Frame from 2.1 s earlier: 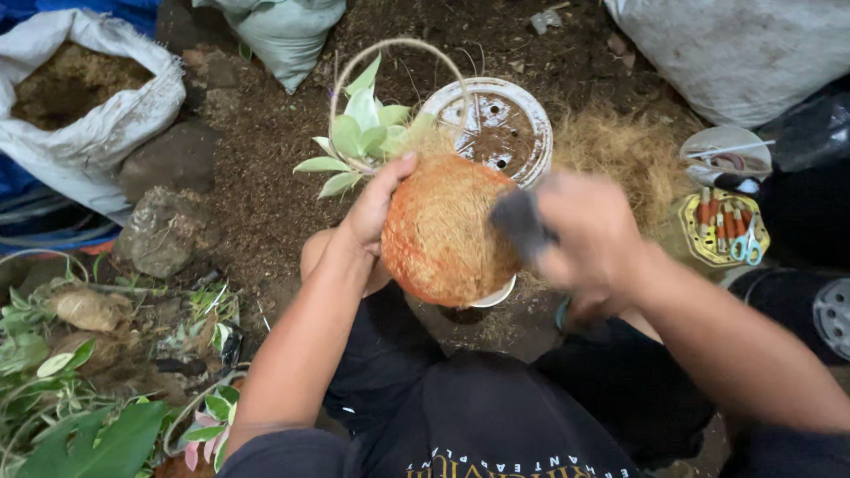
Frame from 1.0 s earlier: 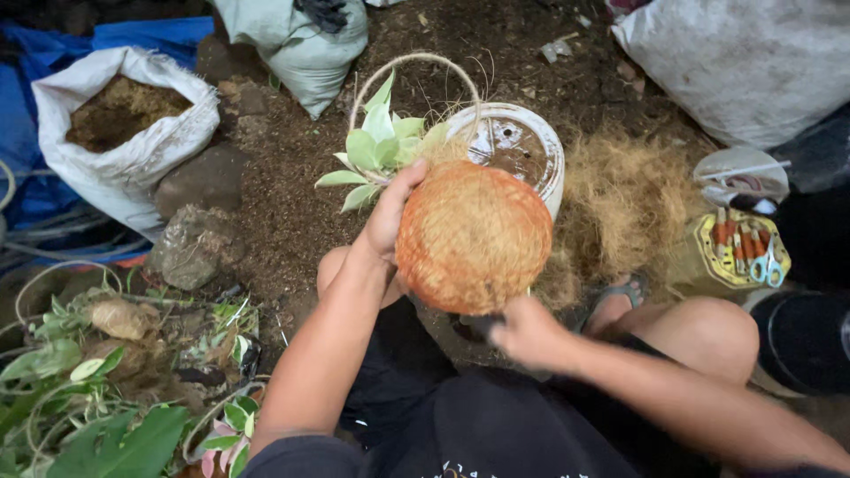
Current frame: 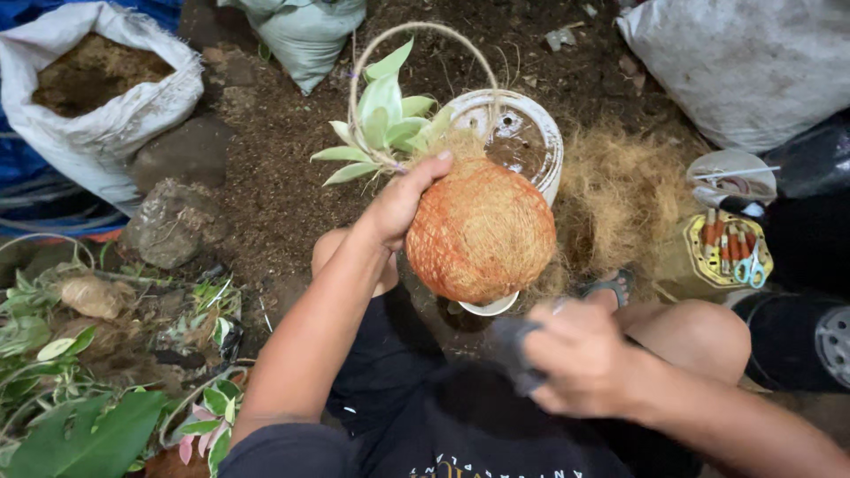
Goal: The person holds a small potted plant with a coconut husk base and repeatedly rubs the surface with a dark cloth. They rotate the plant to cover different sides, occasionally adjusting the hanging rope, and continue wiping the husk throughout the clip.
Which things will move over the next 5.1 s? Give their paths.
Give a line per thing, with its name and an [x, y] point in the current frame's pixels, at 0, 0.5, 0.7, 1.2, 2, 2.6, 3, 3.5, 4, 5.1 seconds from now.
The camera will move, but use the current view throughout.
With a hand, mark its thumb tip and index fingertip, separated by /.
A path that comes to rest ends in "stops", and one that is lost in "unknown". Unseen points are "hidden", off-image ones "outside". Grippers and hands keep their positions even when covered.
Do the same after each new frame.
variegated plant in coconut fiber ball with rope loop: [478, 228] [486, 241] [477, 232] [489, 237] [514, 259] [503, 254] [476, 231] [459, 231] [437, 152] [576, 147]
left hand: [448, 155]/[476, 169] [460, 170]/[477, 180] [464, 177]/[468, 179] [475, 185]/[480, 188] [485, 213]/[502, 192] [479, 226]/[491, 187] [415, 196]/[458, 160] [390, 160]/[439, 148] [358, 119]/[411, 95] [508, 88]/[534, 78]
right hand: [528, 367]/[525, 344] [487, 298]/[482, 254] [509, 358]/[508, 340] [494, 294]/[487, 257] [510, 253]/[508, 245] [541, 165]/[534, 160] [474, 311]/[477, 303] [505, 166]/[495, 162] [571, 238]/[582, 183] [680, 121]/[600, 103]

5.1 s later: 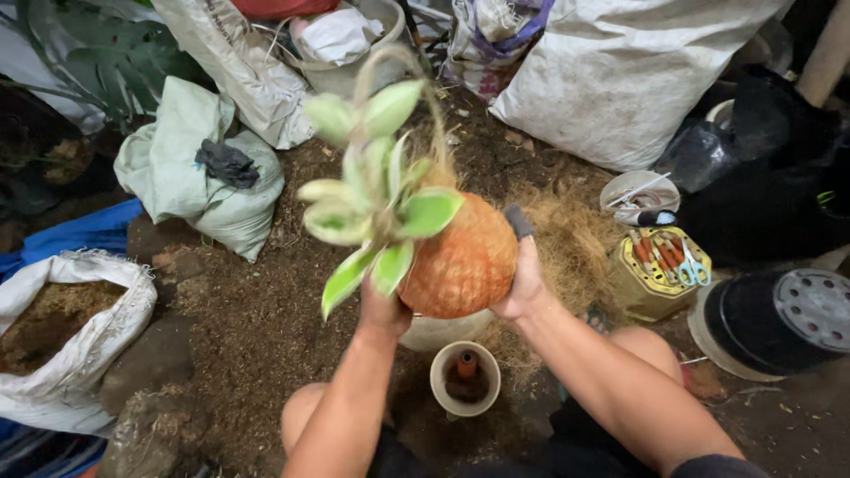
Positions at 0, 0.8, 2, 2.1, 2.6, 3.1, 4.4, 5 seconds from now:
variegated plant in coconut fiber ball with rope loop: [456, 252] [451, 260] [411, 258] [411, 255] [402, 268] [417, 262] [463, 276] [462, 280]
left hand: [382, 233]/[404, 215] [380, 252]/[415, 229] [347, 245]/[386, 221] [345, 247]/[386, 223] [333, 256]/[382, 230] [355, 264]/[383, 244] [359, 270]/[415, 244] [378, 284]/[428, 254]
right hand: [517, 208]/[460, 214] [524, 206]/[466, 214] [472, 270]/[468, 207] [472, 276]/[466, 207] [464, 268]/[455, 216] [488, 264]/[465, 205] [508, 225]/[479, 228] [531, 234]/[503, 236]

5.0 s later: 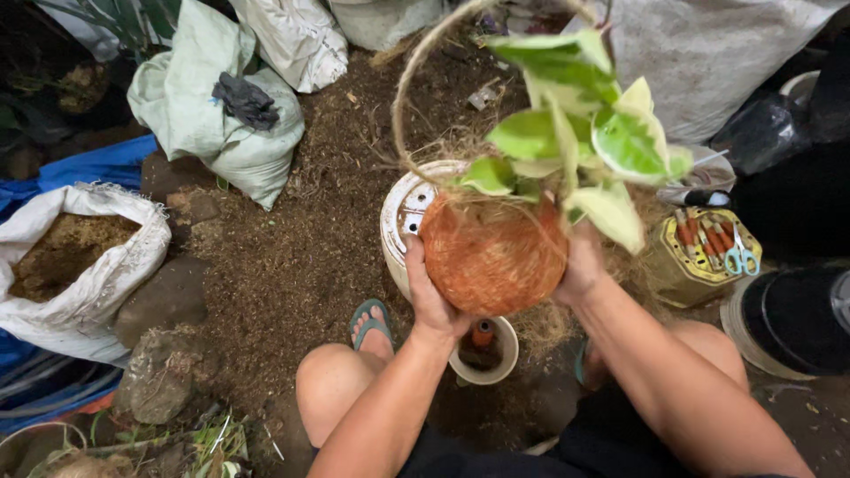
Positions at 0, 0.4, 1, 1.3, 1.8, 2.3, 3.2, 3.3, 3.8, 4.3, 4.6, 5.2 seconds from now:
variegated plant in coconut fiber ball with rope loop: [495, 242] [505, 274] [496, 249] [506, 252] [498, 253] [497, 251] [518, 240] [518, 245] [512, 236] [501, 243] [496, 239] [497, 247]
left hand: [407, 238]/[461, 212] [413, 218]/[473, 204] [405, 226]/[467, 211] [420, 231]/[475, 217] [420, 226]/[467, 217] [420, 237]/[467, 225] [463, 259]/[462, 232] [475, 265]/[456, 235] [488, 268]/[442, 222] [420, 237]/[467, 219] [412, 240]/[463, 215] [419, 236]/[463, 218]
right hand: [576, 199]/[541, 199] [555, 179]/[517, 181] [543, 194]/[520, 192] [544, 189]/[532, 195] [545, 204]/[522, 208] [539, 201]/[520, 211] [554, 191]/[531, 185] [558, 186]/[531, 182] [555, 195]/[522, 192] [568, 189]/[534, 184] [563, 187]/[529, 187] [576, 191]/[542, 193]

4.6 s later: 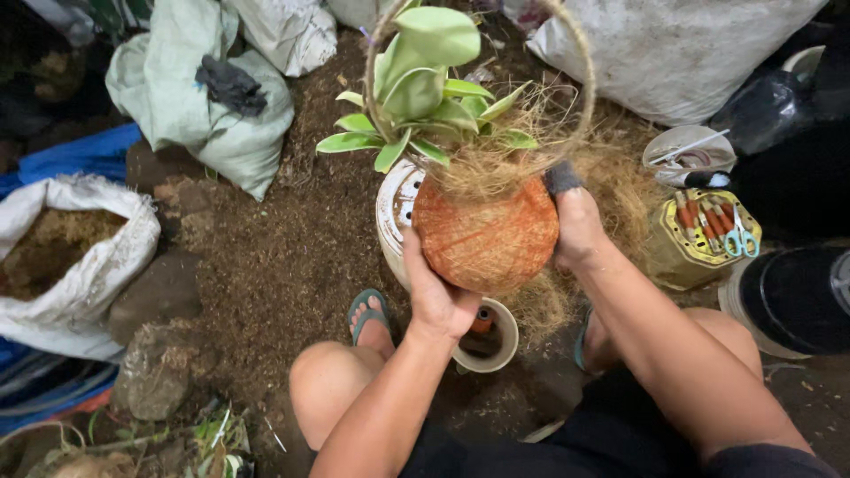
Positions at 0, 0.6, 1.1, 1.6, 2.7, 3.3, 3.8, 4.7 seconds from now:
variegated plant in coconut fiber ball with rope loop: [485, 222] [486, 230] [491, 243] [492, 226] [493, 236] [478, 224] [474, 222] [465, 210]
left hand: [397, 226]/[449, 198] [404, 221]/[450, 201] [420, 228]/[447, 219] [421, 241]/[444, 194] [409, 210]/[438, 189] [421, 233]/[455, 214] [414, 233]/[451, 211] [411, 225]/[456, 206]
right hand: [553, 166]/[518, 167] [566, 169]/[531, 173] [544, 165]/[512, 176] [536, 174]/[498, 173] [537, 171]/[513, 183] [577, 193]/[524, 148] [581, 183]/[516, 171] [551, 182]/[494, 196]

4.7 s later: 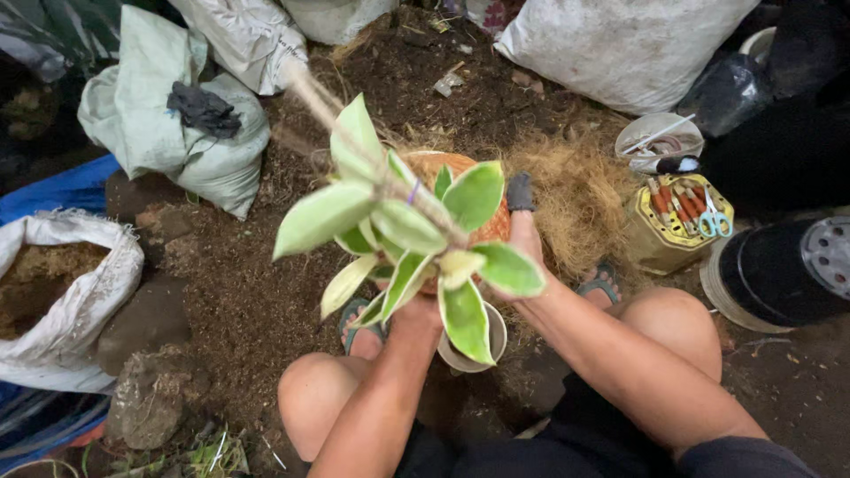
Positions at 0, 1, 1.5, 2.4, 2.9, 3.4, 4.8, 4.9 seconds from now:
variegated plant in coconut fiber ball with rope loop: [448, 219] [450, 231] [491, 200] [463, 217] [472, 216] [469, 223] [454, 227] [448, 227]
left hand: [395, 237]/[439, 215] [360, 232]/[412, 203] [389, 228]/[428, 231] [375, 236]/[437, 202] [367, 246]/[434, 208] [376, 237]/[438, 204] [367, 224]/[413, 194] [372, 224]/[417, 196]
right hand: [529, 187]/[476, 202] [512, 192]/[475, 191] [531, 154]/[490, 158] [531, 148]/[488, 151] [553, 141]/[493, 142] [533, 138]/[493, 143] [528, 165]/[487, 167] [539, 164]/[491, 166]

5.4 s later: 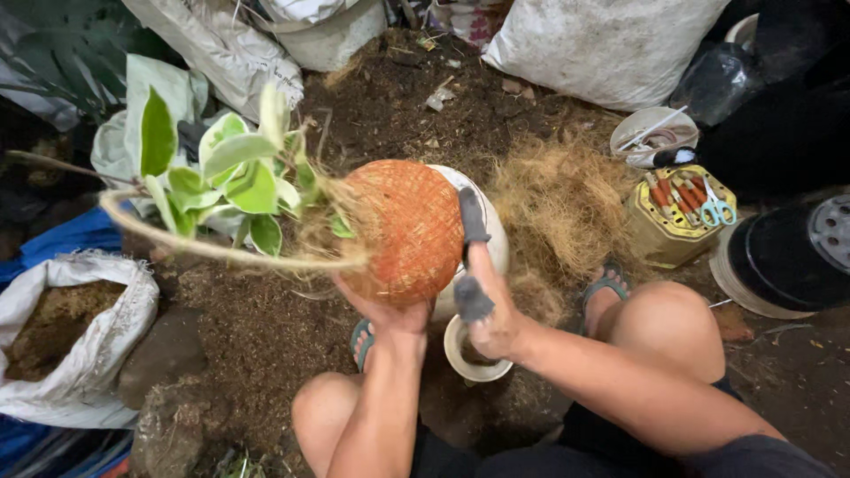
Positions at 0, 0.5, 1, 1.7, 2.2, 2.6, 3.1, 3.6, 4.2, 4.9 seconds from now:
variegated plant in coconut fiber ball with rope loop: [398, 230] [378, 231] [387, 234] [415, 251] [408, 248] [401, 240] [452, 238] [448, 230] [433, 241] [440, 233]
left hand: [328, 257]/[363, 214] [311, 265]/[337, 218] [322, 251]/[357, 211] [355, 253]/[403, 222] [348, 251]/[395, 219] [324, 248]/[363, 209] [354, 231]/[397, 211] [450, 302]/[380, 226] [343, 257]/[389, 215] [315, 257]/[363, 212]
right hand: [462, 285]/[466, 215] [436, 316]/[453, 225] [475, 270]/[451, 225] [469, 287]/[447, 183] [471, 280]/[455, 184] [500, 258]/[460, 183] [500, 185]/[452, 188] [520, 196]/[458, 189] [490, 222]/[469, 179] [467, 195]/[441, 190]

